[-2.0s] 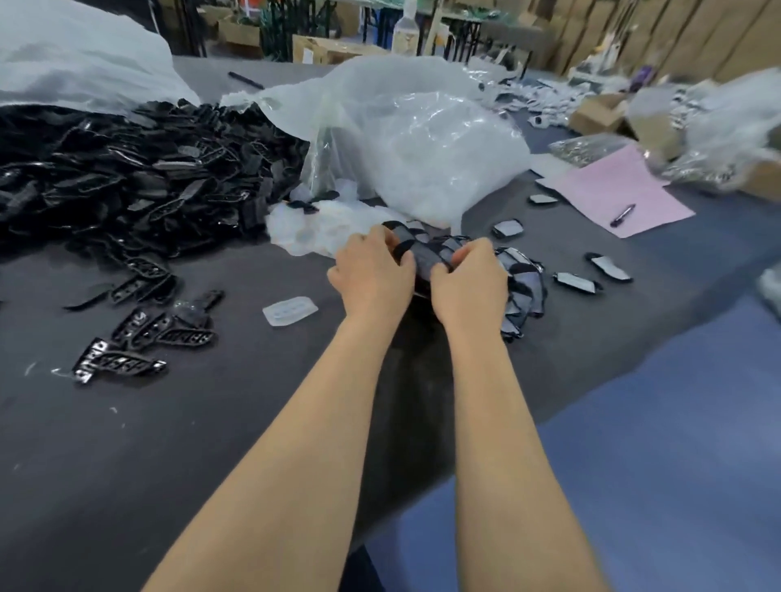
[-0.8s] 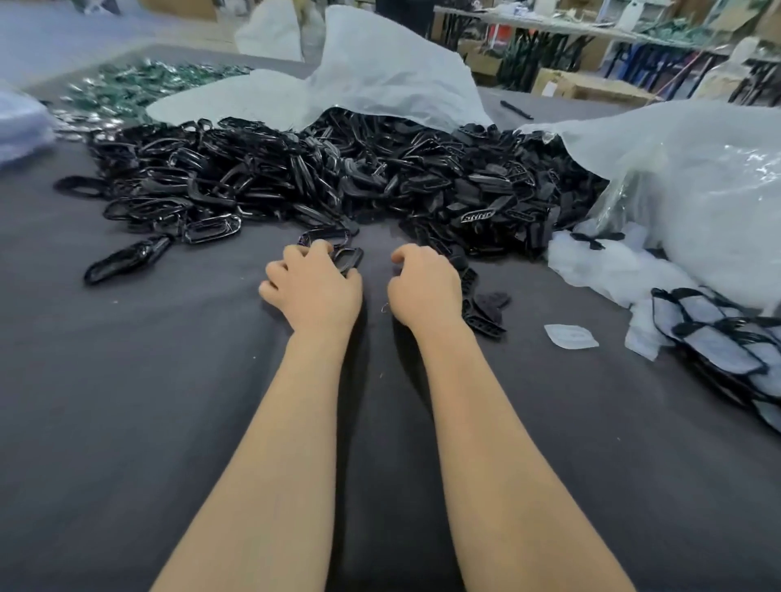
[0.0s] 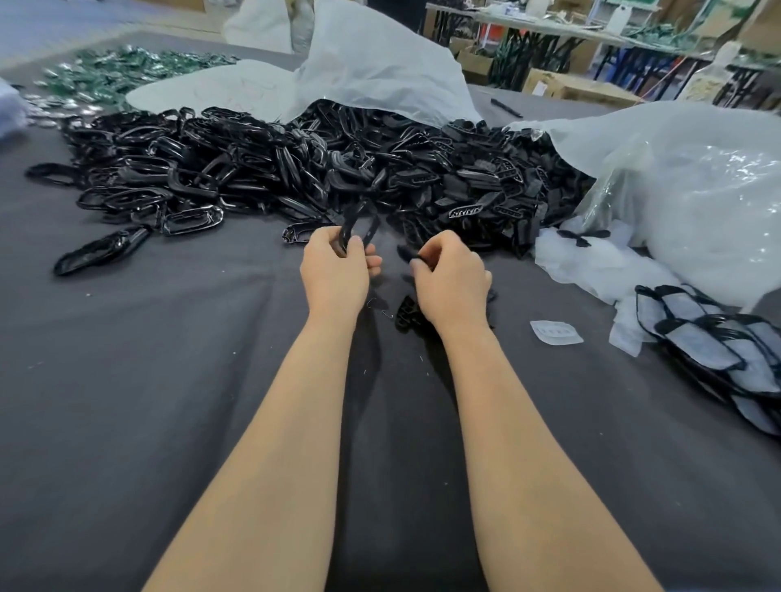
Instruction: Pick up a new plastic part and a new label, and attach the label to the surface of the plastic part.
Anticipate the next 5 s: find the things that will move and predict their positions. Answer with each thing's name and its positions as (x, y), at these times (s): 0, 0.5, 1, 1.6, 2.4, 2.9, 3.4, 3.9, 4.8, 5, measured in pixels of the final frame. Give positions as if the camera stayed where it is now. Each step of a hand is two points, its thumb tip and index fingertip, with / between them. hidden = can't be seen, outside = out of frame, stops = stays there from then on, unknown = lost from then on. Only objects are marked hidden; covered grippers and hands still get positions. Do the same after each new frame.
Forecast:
glossy black oval plastic frame: (358, 227) (393, 224) (392, 229) (419, 234) (414, 248) stops
black plastic insert: (411, 255) (435, 226) (425, 227) (422, 233) (416, 248) (417, 248) (418, 248) (415, 246) hidden hidden
translucent white label: (556, 332) (556, 332) (556, 332) (556, 332) (556, 332) (543, 333) (501, 292) (458, 232) (419, 246) (418, 246)
left hand: (347, 237)/(348, 231) (379, 232)/(381, 218) (369, 234)/(370, 218) (405, 235)/(409, 224) (400, 247)/(406, 237) (401, 248)/(404, 240) (401, 249)/(406, 240) (399, 246)/(401, 236) (387, 246)/(409, 233) (404, 243)/(411, 233)
right hand: (414, 255)/(421, 252) (437, 236)/(445, 215) (438, 224)/(432, 217) (439, 227)/(440, 222) (433, 239)/(440, 237) (506, 304)/(522, 294) (500, 284)/(498, 291) (446, 249)/(450, 235) (438, 241)/(435, 239) (436, 240)/(434, 240)

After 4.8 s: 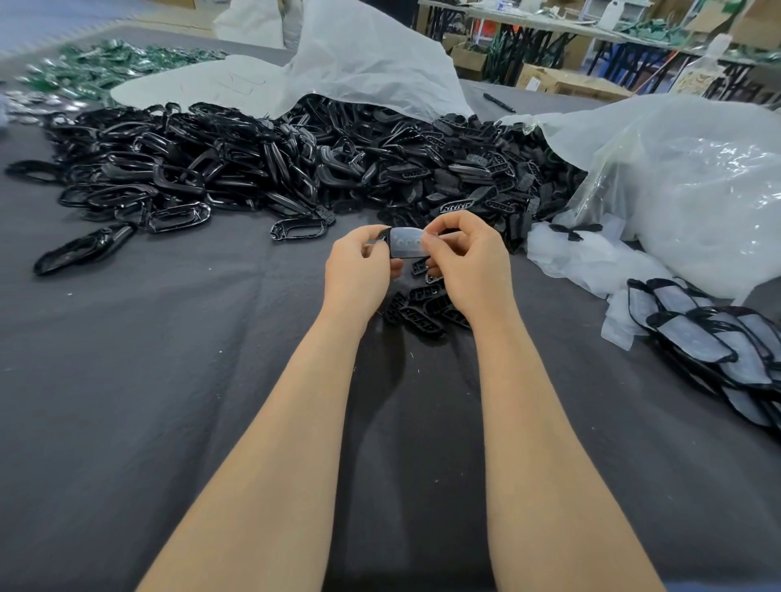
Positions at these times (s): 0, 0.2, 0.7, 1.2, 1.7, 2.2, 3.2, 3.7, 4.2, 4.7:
left hand: (377, 243)/(399, 229) (393, 239)/(400, 229) (392, 246)/(400, 229) (407, 242)/(403, 233) (414, 233)/(411, 231) (402, 237)/(405, 231) (402, 244)/(409, 231) (406, 245)/(414, 233) (399, 243)/(406, 229) (405, 239)/(405, 228)
right hand: (428, 237)/(425, 234) (426, 236)/(424, 236) (427, 240)/(427, 237) (426, 242)/(421, 241) (424, 236)/(417, 238) (412, 246)/(411, 241) (423, 236)/(419, 235) (427, 241)/(412, 239) (427, 243)/(418, 232) (421, 239)/(415, 232)

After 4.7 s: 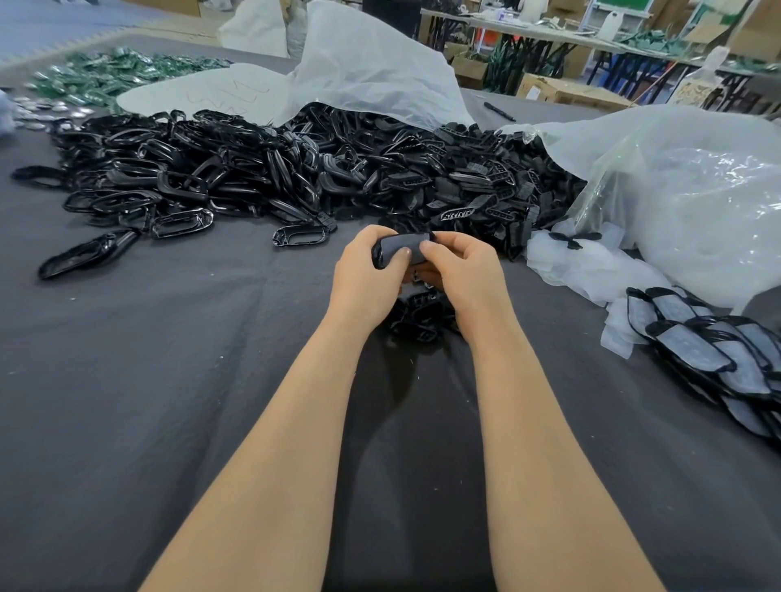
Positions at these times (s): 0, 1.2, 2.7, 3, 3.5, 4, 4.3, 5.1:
left hand: (405, 246)/(405, 235) (400, 247)/(410, 238) (392, 251)/(400, 242) (407, 258)/(409, 240) (393, 258)/(404, 240) (388, 258)/(406, 243) (406, 251)/(407, 239) (409, 263)/(418, 252)

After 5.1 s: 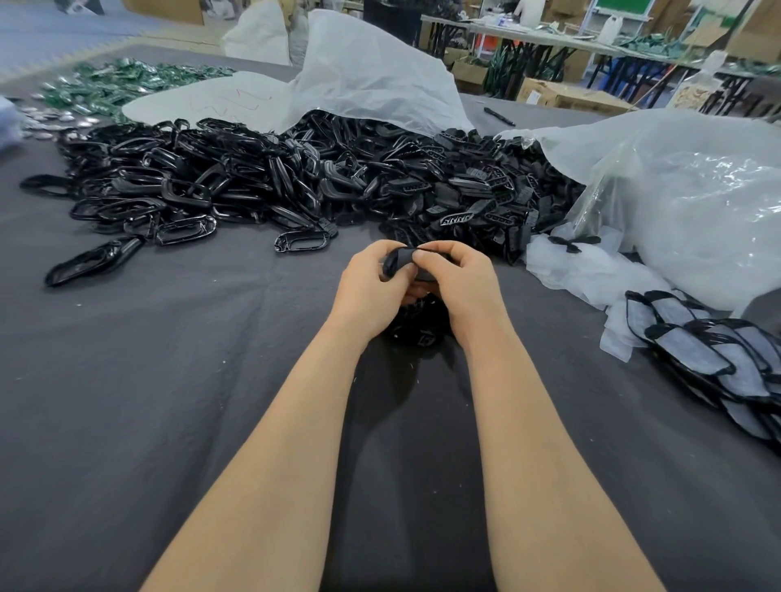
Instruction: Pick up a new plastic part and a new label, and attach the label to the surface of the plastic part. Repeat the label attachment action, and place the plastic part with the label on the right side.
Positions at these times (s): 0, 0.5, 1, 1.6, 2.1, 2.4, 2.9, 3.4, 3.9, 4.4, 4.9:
glossy black oval plastic frame: (411, 262) (409, 256) (554, 260) (745, 333) (740, 350) stops
translucent white label: (411, 261) (412, 255) (554, 260) (747, 338) (742, 352) stops
glossy black oval plastic frame: (301, 242) (301, 242) (301, 242) (301, 242) (301, 242) (301, 242) (334, 238) (385, 229) (372, 238) (373, 243) (386, 246)
black plastic insert: hidden hidden hidden hidden hidden hidden (392, 227) (434, 242) (434, 239) (441, 241) (448, 235)
left hand: (409, 267)/(417, 257) (396, 259)/(402, 241) (530, 252)/(525, 241) (722, 321)/(695, 299) (515, 240)/(518, 229) (376, 228)/(386, 216) (329, 248)/(325, 231) (366, 225)/(382, 235) (358, 249)/(356, 233) (362, 250)/(363, 235) (370, 254)/(374, 237)
right hand: (416, 258)/(414, 251) (421, 261)/(417, 246) (570, 261)/(573, 252) (769, 355)/outside (526, 266)/(522, 261) (410, 246)/(420, 216) (395, 232)/(393, 212) (444, 240)/(444, 220) (437, 242)/(439, 237) (452, 240)/(453, 231) (464, 235)/(462, 230)

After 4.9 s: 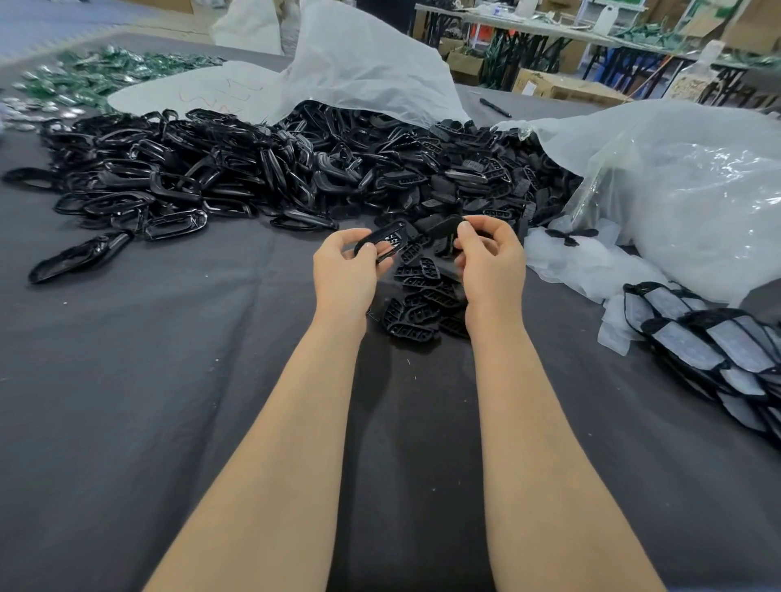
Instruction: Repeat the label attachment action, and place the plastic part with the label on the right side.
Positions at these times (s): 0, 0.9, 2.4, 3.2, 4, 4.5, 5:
glossy black oval plastic frame: (382, 240) (393, 234) (404, 250) stops
black plastic insert: (444, 228) (417, 230) (410, 249) stops
left hand: (365, 248)/(369, 231) (368, 241)/(374, 212) (407, 247)/(408, 236) (399, 248)/(400, 236) (391, 243)/(390, 232) stops
right hand: (461, 229)/(459, 223) (437, 236)/(430, 225) (425, 235)/(428, 235) (414, 249)/(424, 240) (492, 269)/(507, 259) (496, 271)/(508, 264) (500, 276)/(507, 267)

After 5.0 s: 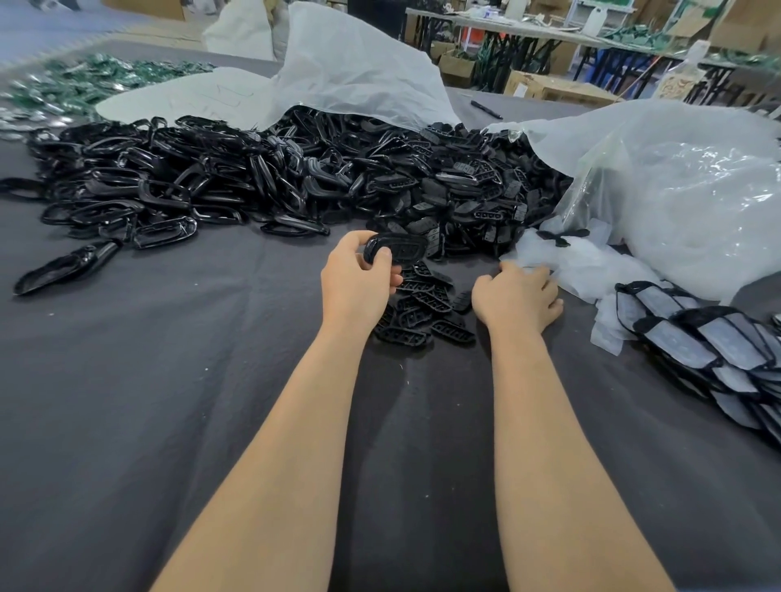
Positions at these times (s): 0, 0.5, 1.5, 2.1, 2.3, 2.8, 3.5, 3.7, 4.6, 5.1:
translucent white label: (514, 259) (459, 243) (476, 239) (450, 231) (446, 226) (420, 228) (415, 239) stops
left hand: (380, 248)/(379, 233) (379, 247)/(377, 231) (376, 245)/(372, 231) (377, 245)/(373, 231) (376, 245)/(373, 228) (379, 243)/(376, 226) (391, 246)/(395, 228) (392, 246)/(400, 228) (390, 247)/(393, 227) (392, 247)/(400, 229)
right hand: (493, 278)/(500, 269) (471, 244)/(481, 223) (482, 237)/(479, 249) (449, 236)/(451, 228) (449, 233)/(445, 219) (433, 227)/(436, 223) (427, 235)/(444, 230) (426, 238)/(433, 227) (419, 239)/(419, 238) (422, 238)/(417, 239)

